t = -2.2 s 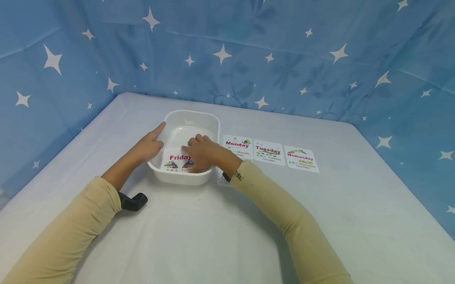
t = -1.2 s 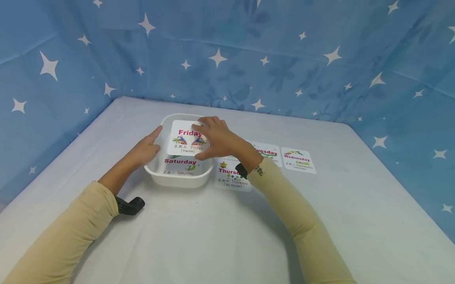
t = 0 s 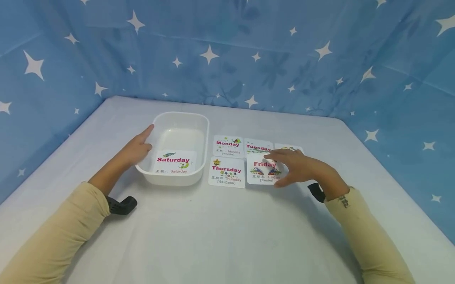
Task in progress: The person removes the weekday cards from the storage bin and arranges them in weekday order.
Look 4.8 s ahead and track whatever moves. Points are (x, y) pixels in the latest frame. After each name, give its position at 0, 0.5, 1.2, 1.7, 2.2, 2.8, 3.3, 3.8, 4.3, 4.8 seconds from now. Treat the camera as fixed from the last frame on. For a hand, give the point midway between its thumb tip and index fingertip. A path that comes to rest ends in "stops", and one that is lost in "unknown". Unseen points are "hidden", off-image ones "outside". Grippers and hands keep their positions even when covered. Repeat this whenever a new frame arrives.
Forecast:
right hand: (274, 173) (274, 178) (272, 182) (271, 183) (270, 182) (272, 181) (255, 161) (181, 152) (174, 162) (174, 159)

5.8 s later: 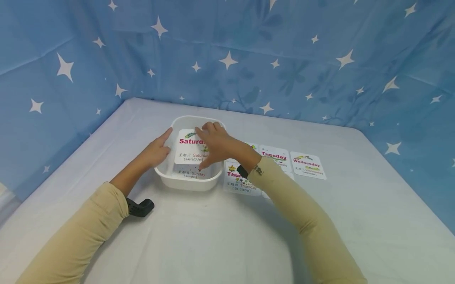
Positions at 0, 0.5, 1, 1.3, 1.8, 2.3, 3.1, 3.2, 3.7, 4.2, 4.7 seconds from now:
Saturday card: (193, 147) (246, 149) (291, 165) (309, 168) (324, 189) (321, 191) stops
right hand: (200, 147) (252, 151) (300, 167) (318, 172) (334, 191) (329, 197) (327, 200) stops

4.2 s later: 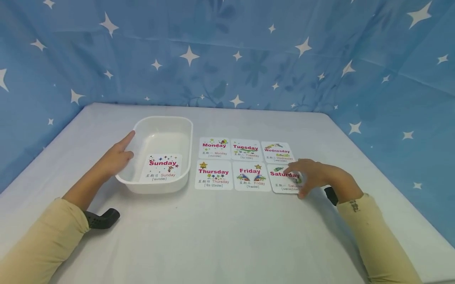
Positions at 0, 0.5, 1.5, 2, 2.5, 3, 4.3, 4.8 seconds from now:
Sunday card: (162, 167) (162, 167) (162, 167) (163, 167) (159, 167) (158, 166) (187, 144) (212, 159)
right hand: (295, 186) (295, 185) (211, 135) (168, 163) (165, 163) (165, 164) (197, 142) (222, 156)

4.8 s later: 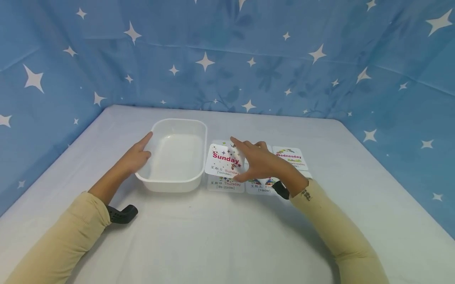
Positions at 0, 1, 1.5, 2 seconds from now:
Sunday card: (225, 161) (258, 210) (263, 215) (266, 216)
right hand: (235, 159) (265, 211) (271, 223) (276, 224)

